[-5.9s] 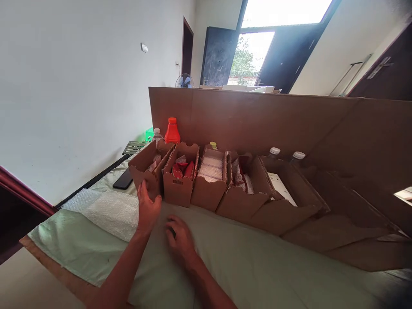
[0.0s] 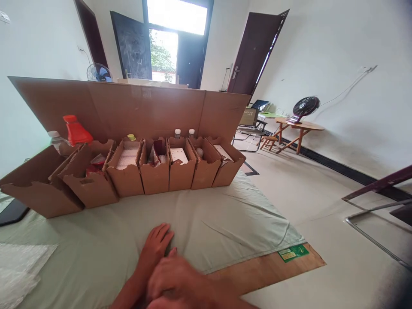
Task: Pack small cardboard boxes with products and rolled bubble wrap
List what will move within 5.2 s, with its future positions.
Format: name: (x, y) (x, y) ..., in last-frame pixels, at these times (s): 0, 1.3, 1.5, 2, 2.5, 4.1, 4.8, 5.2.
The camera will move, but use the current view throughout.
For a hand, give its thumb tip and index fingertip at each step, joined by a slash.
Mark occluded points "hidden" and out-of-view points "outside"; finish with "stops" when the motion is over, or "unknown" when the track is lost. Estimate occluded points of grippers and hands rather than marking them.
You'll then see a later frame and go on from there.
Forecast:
cardboard box with white carton: (226, 161) (238, 211) (218, 226) (217, 228) (186, 205) (177, 199) (220, 205) (243, 196)
left hand: (171, 247)/(175, 236) (174, 255)/(176, 241) (170, 255)/(170, 236) (172, 255)/(169, 234) (165, 233)/(155, 212) (152, 224)/(142, 210) unknown
right hand: (161, 294)/(162, 294) (221, 204)/(224, 210) (209, 201)/(203, 208) (258, 222)/(247, 217) (226, 212)/(214, 202) (203, 218)/(201, 208) (245, 192)/(232, 190) (259, 206)/(255, 199)

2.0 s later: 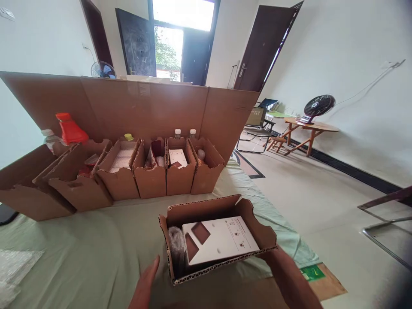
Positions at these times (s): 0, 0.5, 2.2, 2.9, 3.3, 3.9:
cardboard box with white carton: (216, 240) (182, 214) (173, 205) (220, 213) (247, 204) (234, 170)
left hand: (164, 270)/(163, 245) (156, 246)/(147, 221) (143, 233)/(134, 216) unknown
right hand: (264, 239)/(251, 230) (226, 224)/(214, 210) (200, 227)/(200, 215) (249, 201)/(235, 197) (266, 218)/(260, 209) (239, 183)/(236, 176)

